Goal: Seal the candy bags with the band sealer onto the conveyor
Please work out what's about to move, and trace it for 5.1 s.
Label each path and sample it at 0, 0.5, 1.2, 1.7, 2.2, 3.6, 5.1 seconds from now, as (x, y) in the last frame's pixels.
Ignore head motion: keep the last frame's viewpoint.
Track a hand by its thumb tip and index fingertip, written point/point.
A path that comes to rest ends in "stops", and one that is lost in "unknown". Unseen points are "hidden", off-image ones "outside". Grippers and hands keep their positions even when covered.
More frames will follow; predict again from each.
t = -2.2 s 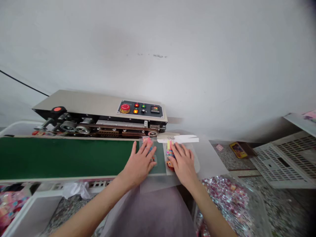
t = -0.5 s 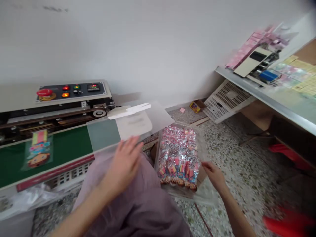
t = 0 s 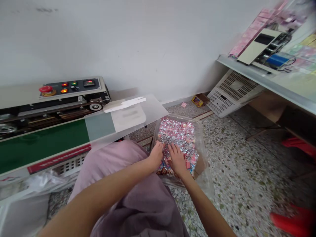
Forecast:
bunch of candy bags: (174, 163) (173, 165) (174, 164) (171, 164) (170, 162) (123, 112) (134, 117)
left hand: (161, 159)/(164, 154) (163, 159)/(165, 153) (165, 162)/(167, 152) (163, 165)/(165, 159) (165, 171)/(168, 161) (111, 106)/(114, 101) (118, 121)/(121, 111)
right hand: (170, 159)/(168, 147) (172, 160)/(169, 151) (173, 164)/(170, 161) (176, 167)/(171, 164) (175, 168)/(167, 162) (130, 102)/(124, 102) (139, 103)/(137, 102)

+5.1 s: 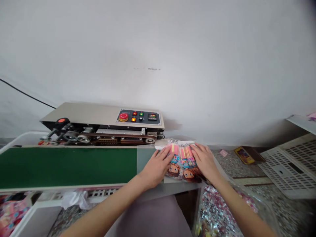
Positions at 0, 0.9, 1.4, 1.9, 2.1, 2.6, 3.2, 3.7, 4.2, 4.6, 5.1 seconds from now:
bunch of candy bags: (183, 162) (182, 160) (182, 160) (181, 160) (181, 160) (184, 160) (188, 160) (190, 161) (188, 161) (189, 162) (187, 161)
doll-print candy bag: hidden hidden hidden hidden (148, 162) (148, 161) (90, 160) (90, 160) hidden hidden hidden
doll-print candy bag: hidden hidden hidden hidden hidden (162, 163) (161, 163) (162, 163) (157, 163) (151, 161) (107, 160)
doll-print candy bag: hidden hidden hidden hidden hidden hidden hidden hidden hidden (151, 164) (142, 162)
left hand: (169, 165)/(175, 153) (158, 156)/(162, 152) (154, 158)/(158, 157) (153, 159)/(153, 156) (155, 153)/(156, 155) (156, 169)/(156, 154) (155, 154)/(158, 153) (154, 155)/(156, 155) (154, 151)/(155, 152) (158, 169)/(159, 155) (167, 172)/(167, 155)
right hand: (194, 150)/(189, 145) (173, 160)/(171, 150) (168, 161)/(166, 151) (164, 160)/(164, 151) (164, 162)/(162, 152) (164, 162)/(164, 152) (165, 155)/(161, 150) (166, 146)/(159, 146) (168, 157)/(166, 151) (170, 159)/(167, 152) (171, 159)/(170, 150)

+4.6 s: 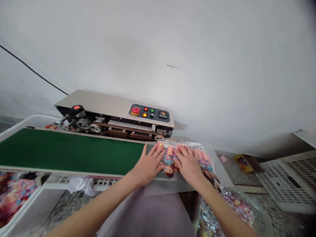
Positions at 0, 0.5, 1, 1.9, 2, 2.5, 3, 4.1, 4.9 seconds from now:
doll-print candy bag: (159, 157) (117, 151) (117, 151) hidden hidden hidden hidden hidden hidden
doll-print candy bag: (169, 161) (165, 158) (159, 157) (70, 145) (70, 145) hidden hidden hidden hidden
doll-print candy bag: hidden hidden hidden (169, 161) (167, 161) (159, 157) (113, 151) hidden hidden
doll-print candy bag: hidden hidden hidden hidden (175, 162) (170, 160) (164, 158) hidden hidden
doll-print candy bag: hidden hidden hidden hidden hidden hidden (188, 162) (67, 146) hidden
doll-print candy bag: hidden hidden hidden hidden hidden hidden hidden (175, 161) (155, 156)
left hand: (165, 167)/(167, 152) (175, 171)/(175, 154) (165, 165)/(165, 150) (172, 163)/(174, 152) (172, 165)/(173, 152) (160, 159)/(161, 149) (172, 165)/(174, 154) (167, 165)/(172, 153) (157, 160)/(160, 150)
right hand: (177, 158)/(174, 151) (179, 158)/(177, 149) (173, 161)/(170, 152) (177, 162)/(178, 153) (177, 163)/(176, 153) (172, 160)/(168, 151) (203, 161)/(204, 153) (177, 162)/(177, 154) (171, 161)/(173, 151)

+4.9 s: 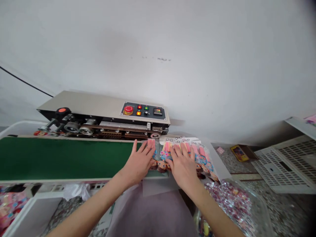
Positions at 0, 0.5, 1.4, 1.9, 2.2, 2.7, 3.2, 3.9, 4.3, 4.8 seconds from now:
bunch of candy bags: (190, 158) (193, 159) (198, 160) (191, 160) (190, 158) (196, 160) (193, 161) (199, 160) stops
doll-print candy bag: (152, 154) (99, 154) hidden hidden hidden hidden hidden hidden hidden hidden
doll-print candy bag: (164, 156) (166, 158) (139, 152) (79, 153) (79, 153) hidden hidden hidden hidden hidden
doll-print candy bag: hidden hidden (169, 158) (167, 158) (159, 156) (117, 154) (117, 154) hidden hidden hidden
doll-print candy bag: hidden hidden hidden hidden (177, 159) (168, 158) (164, 158) (124, 153) stops
doll-print candy bag: hidden hidden hidden hidden hidden hidden (175, 162) (171, 157) (163, 156) (134, 152)
left hand: (155, 158)/(157, 148) (167, 164)/(169, 151) (155, 156)/(154, 147) (173, 167)/(174, 154) (164, 164)/(165, 153) (157, 163)/(166, 153) (167, 160)/(170, 151) (168, 166)/(171, 153) (168, 165)/(170, 152) (161, 158)/(160, 148)
right hand: (169, 158)/(170, 148) (175, 155)/(174, 146) (172, 150)/(167, 146) (179, 143)/(171, 139) (182, 158)/(182, 147) (174, 156)/(175, 148) (180, 161)/(178, 150) (170, 145)/(163, 144) (180, 149)/(178, 144) (176, 148)/(168, 145)

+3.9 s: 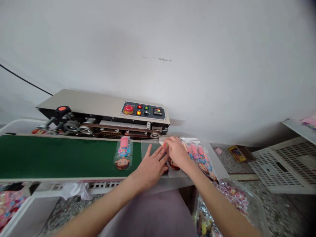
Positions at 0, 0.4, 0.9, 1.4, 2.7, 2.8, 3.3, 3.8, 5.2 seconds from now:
doll-print candy bag: (171, 157) (163, 156) (134, 151) (79, 151) hidden hidden hidden hidden hidden
doll-print candy bag: hidden (175, 155) (169, 155) (168, 156) hidden hidden hidden hidden hidden
doll-print candy bag: hidden hidden hidden hidden (167, 156) (165, 155) (132, 150) (78, 151) hidden
left hand: (167, 165)/(170, 153) (168, 164)/(170, 151) (161, 157)/(160, 148) (172, 165)/(173, 153) (174, 167)/(174, 155) (171, 165)/(172, 154) (154, 157)/(156, 148) (168, 162)/(176, 148) (171, 165)/(174, 156)
right hand: (170, 145)/(163, 144) (179, 149)/(178, 144) (175, 148)/(168, 145) (183, 144)/(178, 137) (186, 146)/(178, 139) (190, 151)/(184, 143) (171, 155)/(173, 144) (181, 157)/(183, 146) (178, 154)/(179, 145)

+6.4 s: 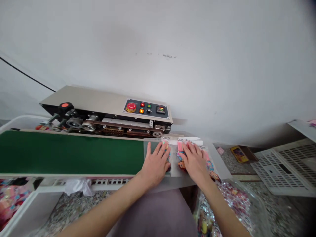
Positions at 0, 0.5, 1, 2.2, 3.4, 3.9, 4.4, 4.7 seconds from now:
bunch of candy bags: (196, 160) (200, 162) (206, 164) (206, 164) (206, 164) hidden hidden hidden
doll-print candy bag: (165, 156) (133, 151) (133, 151) hidden hidden hidden hidden hidden
doll-print candy bag: (181, 155) (173, 157) (172, 158) (82, 148) hidden hidden hidden hidden
doll-print candy bag: hidden hidden hidden (151, 152) (16, 140) hidden hidden hidden
doll-print candy bag: hidden hidden hidden (167, 155) (157, 153) (108, 150) stops
doll-print candy bag: hidden hidden hidden hidden (173, 156) (168, 155) (125, 151) (125, 151)
doll-print candy bag: hidden hidden hidden hidden hidden (197, 160) (176, 159) (177, 160)
left hand: (171, 162)/(172, 149) (159, 158)/(164, 146) (172, 164)/(176, 152) (157, 157)/(158, 145) (163, 160)/(163, 149) (177, 165)/(177, 153) (164, 157)/(166, 149) (177, 164)/(180, 150)
right hand: (183, 152)/(183, 145) (176, 151)/(176, 145) (175, 144)/(167, 142) (167, 154)/(169, 143) (171, 157)/(172, 146) (195, 159)/(194, 149) (180, 157)/(178, 147) (184, 160)/(183, 149)

